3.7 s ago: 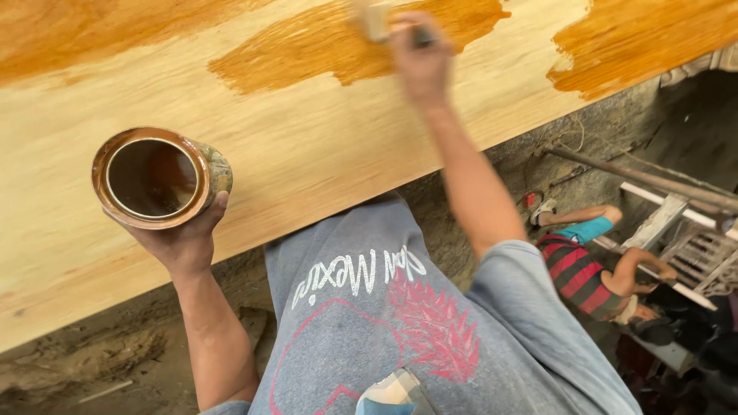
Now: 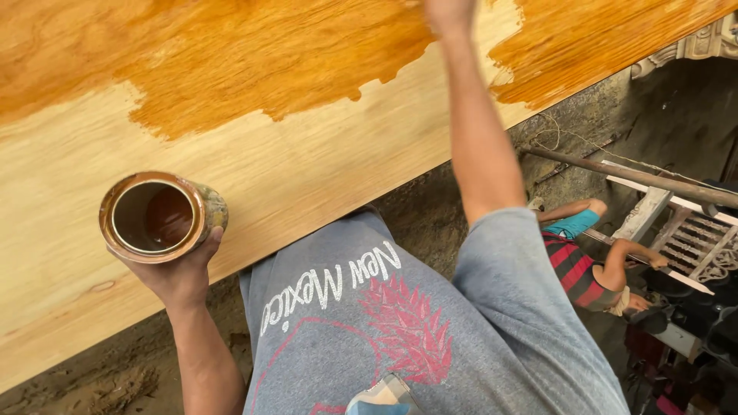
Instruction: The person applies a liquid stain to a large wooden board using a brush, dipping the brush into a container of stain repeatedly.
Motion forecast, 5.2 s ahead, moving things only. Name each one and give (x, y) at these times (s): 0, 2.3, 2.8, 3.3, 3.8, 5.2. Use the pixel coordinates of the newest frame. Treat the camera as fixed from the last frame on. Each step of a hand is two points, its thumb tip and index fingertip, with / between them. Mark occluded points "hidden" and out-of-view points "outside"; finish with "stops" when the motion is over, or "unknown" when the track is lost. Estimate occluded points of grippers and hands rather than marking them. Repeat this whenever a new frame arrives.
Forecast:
open metal can of stain: (160, 217) (216, 176) (222, 182) (205, 228) (236, 193) (415, 230)
paintbrush with orange and black handle: hidden hidden (364, 17) outside (403, 92) (508, 272)
left hand: (221, 227)/(126, 215) (271, 198)/(181, 173) (278, 202)/(188, 177) (258, 237)/(166, 222) (270, 220)/(204, 179) (413, 253)/(403, 213)

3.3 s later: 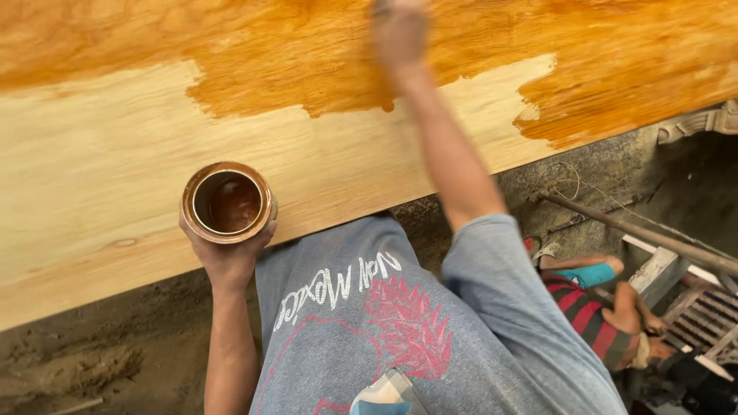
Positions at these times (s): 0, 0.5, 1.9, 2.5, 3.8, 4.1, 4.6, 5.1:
open metal can of stain: (228, 203) (262, 177) (424, 243) (430, 240) (279, 134) (248, 137) (197, 155) (169, 180)
paintbrush with orange and black handle: (382, 7) (432, 113) (510, 297) (470, 265) (398, 160) (459, 157) (293, 192) (374, 147)
left hand: (274, 221)/(195, 190) (288, 209)/(237, 158) (418, 268)/(415, 224) (419, 261)/(427, 219) (306, 167)/(250, 112) (291, 160)/(219, 122) (247, 182)/(156, 149) (225, 206)/(125, 181)
right hand: (356, 10)/(353, 0) (431, 123)/(431, 111) (521, 298)/(515, 284) (471, 270)/(478, 258) (415, 167)/(412, 159) (468, 164)/(469, 157) (312, 202)/(313, 192) (378, 157)/(381, 152)

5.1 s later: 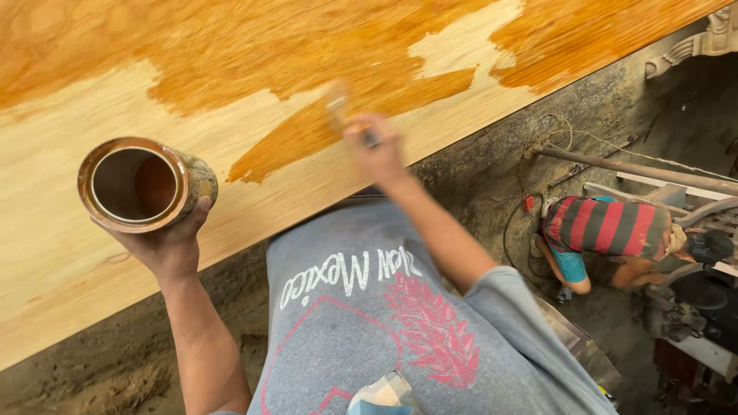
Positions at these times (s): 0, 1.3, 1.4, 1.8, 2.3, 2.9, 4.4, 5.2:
open metal can of stain: (143, 184) (293, 211) (300, 210) (310, 209) (280, 204) (219, 210) (252, 180) (281, 169)
paintbrush with orange and black handle: (349, 122) (544, 19) (556, 12) (539, 52) (489, 95) (396, 95) (498, 126) (463, 149)
left hand: (206, 203)/(96, 191) (342, 221)/(261, 221) (346, 221)/(271, 220) (355, 220)/(278, 216) (329, 221)/(248, 205) (274, 226)/(186, 210) (298, 207)/(233, 171) (322, 199)/(264, 164)
right hand: (356, 132)/(358, 126) outside/(498, 6) outside/(545, 4) (532, 56)/(530, 52) (489, 106)/(488, 104) (403, 96)/(405, 94) (502, 125)/(502, 128) (479, 144)/(476, 142)

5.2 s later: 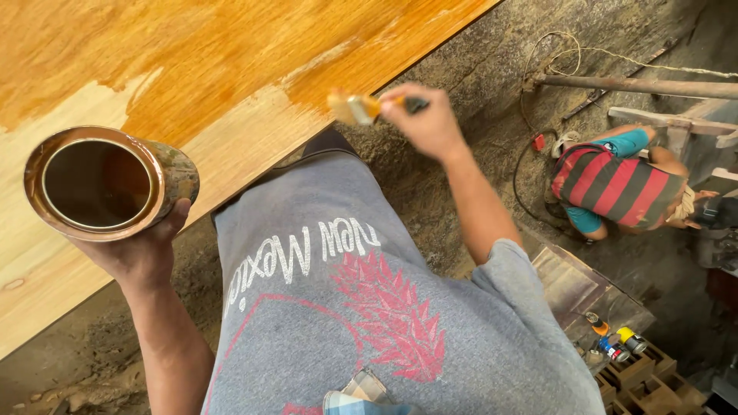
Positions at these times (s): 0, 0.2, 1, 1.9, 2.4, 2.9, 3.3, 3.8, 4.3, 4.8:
open metal can of stain: (106, 183) (111, 187) (61, 248) (43, 266) (75, 296) (14, 327) outside outside (13, 302) (43, 296)
paintbrush with orange and black handle: (376, 107) (510, 3) (392, 20) (253, 195) (229, 205) (276, 60) (174, 84) (111, 127) (178, 94) (363, 70)
left hand: (187, 202)/(69, 184) (187, 207)/(63, 193) (143, 254)/(15, 261) (128, 279)/outside (153, 299)/(27, 309) (87, 330)/outside (26, 345)/outside (35, 326)/outside (86, 301)/outside (108, 299)/outside
right hand: (392, 99)/(392, 96) outside (382, 29)/(389, 40) (273, 183)/(277, 180) (249, 194)/(248, 194) (263, 64)/(264, 65) (175, 74)/(190, 76) (127, 108)/(130, 110) (178, 111)/(191, 103) (351, 80)/(357, 76)

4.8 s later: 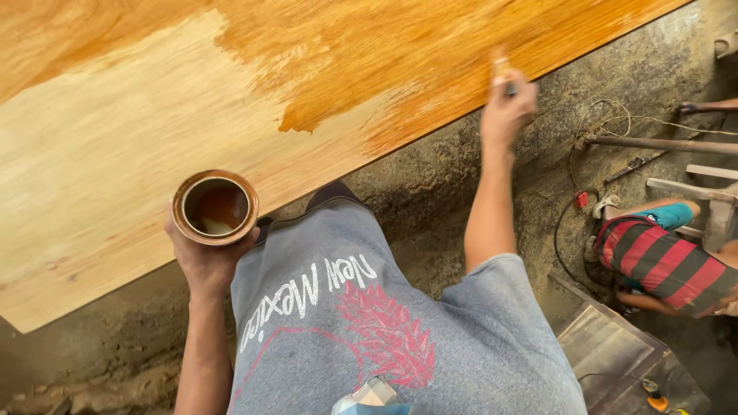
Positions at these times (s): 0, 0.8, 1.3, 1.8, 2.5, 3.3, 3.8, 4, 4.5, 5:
open metal can of stain: (216, 207) (164, 236) (252, 189) (263, 173) (267, 159) (254, 223) (281, 246) (288, 246) (291, 245) (199, 236)
paintbrush with orange and black handle: (503, 73) (317, 131) hidden hidden (450, 82) (332, 270) (304, 279) (305, 258) (311, 253) (290, 219)
left hand: (259, 228)/(187, 195) (217, 253)/(133, 230) (302, 203)/(222, 180) (312, 188)/(234, 168) (303, 187)/(242, 144) (269, 252)/(215, 202) (297, 262)/(243, 228) (302, 261)/(253, 229) (303, 263)/(254, 228) (231, 253)/(151, 226)
right hand: (490, 80)/(494, 79) (324, 127)/(325, 121) unknown

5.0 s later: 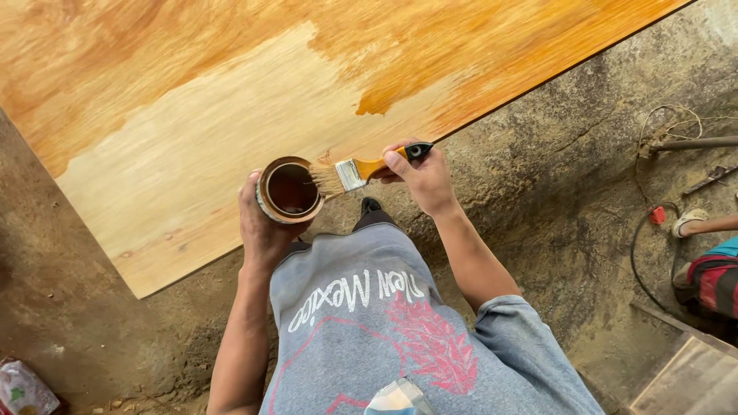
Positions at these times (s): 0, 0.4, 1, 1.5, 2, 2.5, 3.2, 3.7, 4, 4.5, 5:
open metal can of stain: (289, 190) (175, 204) (102, 209) (81, 215) (98, 216) (87, 223) (93, 225) (98, 215) (100, 220) (100, 210) (124, 204)
paintbrush with orange and black handle: (368, 169) (273, 157) (288, 144) (324, 96) (325, 91) (214, 125) (298, 70) (235, 78) (359, 32) (357, 46) (356, 59)
left hand: (312, 212)/(256, 173) (209, 230)/(134, 194) (145, 229)/(75, 202) (124, 230)/(57, 205) (137, 235)/(69, 208) (127, 242)/(59, 215) (135, 244)/(64, 216) (137, 235)/(72, 204) (140, 240)/(74, 209) (141, 232)/(77, 196) (164, 231)/(101, 189)
right hand: (390, 156)/(386, 155) (286, 157)/(288, 151) (291, 148)/(292, 144) (318, 101)/(316, 99) (316, 97)/(313, 97) (217, 122)/(219, 123) (296, 66)/(297, 70) (237, 65)/(247, 79) (355, 19)/(363, 28) (378, 35)/(377, 54) (352, 54)/(357, 60)

